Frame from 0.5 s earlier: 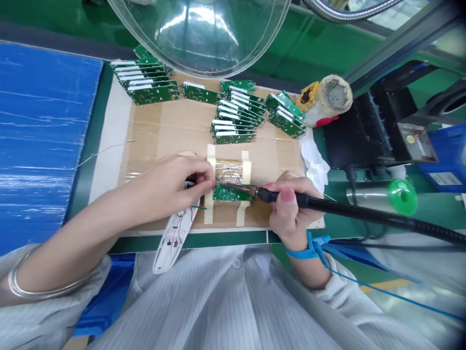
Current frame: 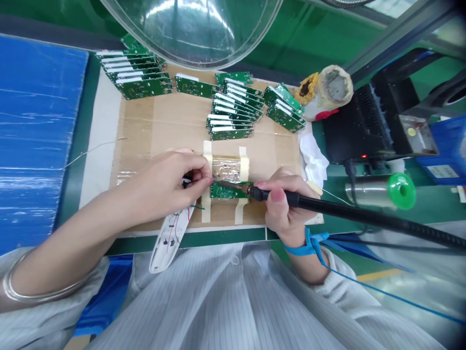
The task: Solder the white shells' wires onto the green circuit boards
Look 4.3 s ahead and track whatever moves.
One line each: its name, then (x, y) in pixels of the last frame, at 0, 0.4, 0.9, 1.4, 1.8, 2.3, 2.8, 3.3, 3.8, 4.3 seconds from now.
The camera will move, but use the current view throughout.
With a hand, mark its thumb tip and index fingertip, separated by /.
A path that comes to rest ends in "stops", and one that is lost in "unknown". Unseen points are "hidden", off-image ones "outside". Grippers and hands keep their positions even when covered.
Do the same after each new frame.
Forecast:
black soldering iron: (288, 197) (295, 187) (290, 203) (287, 201) (284, 209) (283, 212) (290, 201) (297, 190) (299, 187) (296, 186)
white shell with wires: (170, 235) (170, 235) (170, 234) (170, 236) (169, 236) (169, 237) (171, 239) (172, 225) (176, 189) (179, 221)
left hand: (215, 180)/(203, 191) (214, 180)/(202, 190) (213, 181)/(205, 190) (214, 181)/(202, 191) (213, 179)/(203, 191) (212, 179)/(203, 191) (209, 178)/(203, 190) (165, 203)/(183, 196) (183, 208)/(194, 211) (198, 204)/(211, 204)
right hand: (267, 189)/(256, 190) (307, 193)/(283, 180) (270, 192)/(259, 190) (266, 192)/(255, 191) (264, 197)/(251, 197) (265, 204)/(250, 200) unknown

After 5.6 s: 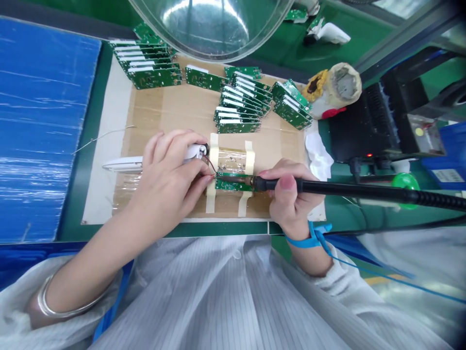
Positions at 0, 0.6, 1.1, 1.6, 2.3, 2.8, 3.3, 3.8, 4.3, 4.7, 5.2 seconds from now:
black soldering iron: (290, 185) (297, 189) (293, 191) (301, 191) (301, 191) (291, 187) (291, 188) (298, 188) (293, 189) (298, 186) (305, 185)
white shell with wires: (149, 160) (149, 162) (149, 163) (163, 163) (163, 163) (163, 163) (163, 163) (142, 166) (133, 165) (131, 164) (128, 164)
thin solder wire: (100, 136) (100, 136) (100, 136) (112, 132) (200, 163) hidden hidden hidden hidden hidden hidden
left hand: (206, 173)/(205, 179) (205, 174)/(204, 179) (203, 178)/(207, 178) (118, 129)/(116, 130) (182, 163)/(191, 166) (199, 176)/(216, 174) (200, 163)/(215, 156) (215, 165)/(213, 174) (216, 166)/(212, 175) stops
right hand: (279, 177)/(258, 178) (298, 180)/(269, 182) (288, 180)/(266, 183) (297, 181)/(274, 183) (289, 179)/(273, 181) (272, 177)/(263, 178) (273, 181)/(263, 179) (283, 178)/(270, 178) (273, 178)/(265, 179) (290, 175)/(271, 177) (303, 173)/(279, 175)

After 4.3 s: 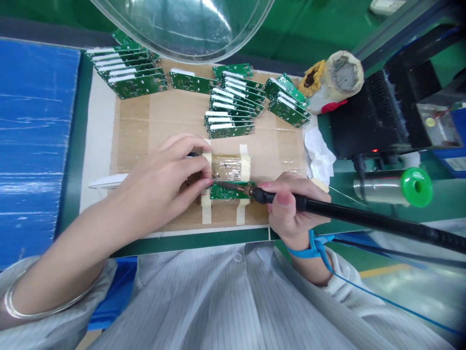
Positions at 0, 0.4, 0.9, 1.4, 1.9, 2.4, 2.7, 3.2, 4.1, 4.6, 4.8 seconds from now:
black soldering iron: (290, 201) (296, 198) (303, 197) (302, 196) (301, 199) (289, 206) (285, 206) (308, 186) (288, 207) (297, 209) (294, 197)
white shell with wires: (124, 180) (121, 179) (118, 179) (145, 178) (138, 180) stops
left hand: (208, 176)/(206, 185) (209, 177)/(204, 186) (209, 178)/(204, 186) (197, 190)/(205, 187) (195, 190)/(205, 193) (201, 189)/(205, 191) (203, 189)/(205, 191) (199, 191)/(207, 193) (200, 192)/(202, 196) (202, 190)/(201, 194) (198, 192)/(201, 193)
right hand: (268, 190)/(260, 190) (285, 186)/(267, 187) (299, 185)/(274, 185) (300, 186)/(275, 185) (295, 188)/(273, 187) (276, 193)/(259, 196) (264, 194)/(252, 197) (316, 183)/(291, 168) (269, 197)/(256, 196) (295, 199)/(268, 195) (274, 196)/(264, 178)

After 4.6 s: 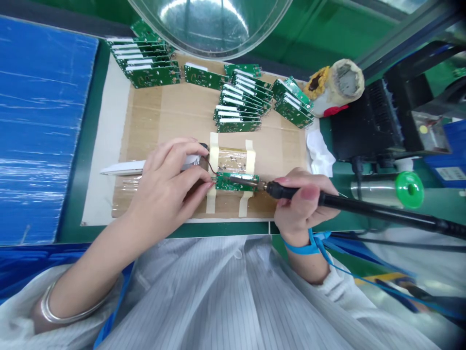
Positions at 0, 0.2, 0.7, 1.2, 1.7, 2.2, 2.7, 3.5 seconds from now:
black soldering iron: (302, 195) (300, 184) (271, 213) (259, 213) (263, 213) (319, 225) (316, 224) (320, 220)
white shell with wires: (144, 166) (144, 166) (192, 224) (219, 207) (233, 221) (223, 217) stops
left hand: (208, 179)/(207, 184) (205, 180)/(207, 181) (189, 237)/(201, 198) (215, 214)/(216, 221) (227, 207)/(232, 214) (227, 192)/(230, 197) (227, 194)/(228, 199) (228, 195)/(232, 197)
right hand: (301, 185)/(274, 184) (280, 183)/(272, 167) (231, 217)/(244, 180) (217, 236)/(241, 184) (221, 236)/(247, 183) (307, 216)/(292, 205) (300, 215)/(288, 206) (317, 211)/(291, 205)

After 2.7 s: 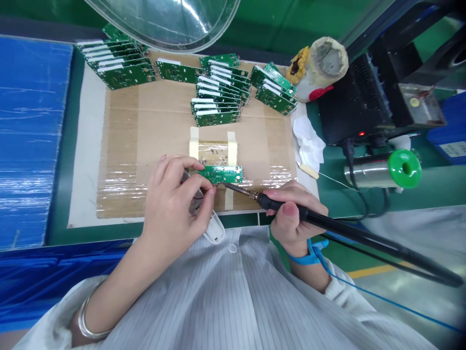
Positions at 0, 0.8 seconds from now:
right hand: (278, 202)/(265, 194) (294, 197)/(270, 193)

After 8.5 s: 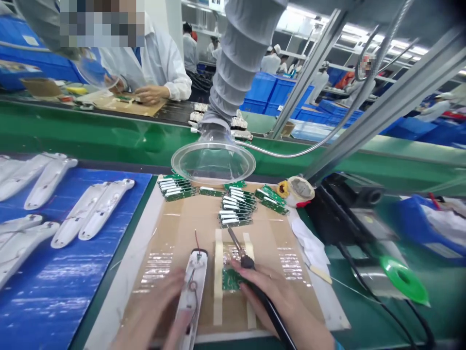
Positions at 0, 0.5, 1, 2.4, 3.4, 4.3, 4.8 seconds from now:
black soldering iron: (259, 291) (283, 297) (313, 278) (292, 287) (266, 300) (309, 277) (291, 296)
white shell with wires: hidden (190, 311) (184, 338) (175, 346) outside (171, 266) (169, 272)
green circuit board: (233, 279) (242, 279) (243, 278) (243, 278) (238, 279) (243, 280) (243, 280)
right hand: (249, 285)/(237, 269) (265, 284)/(256, 268) (303, 269)/(287, 266) (270, 275)/(263, 277) (238, 288)/(234, 266) (294, 267)/(280, 261) (273, 285)/(262, 289)

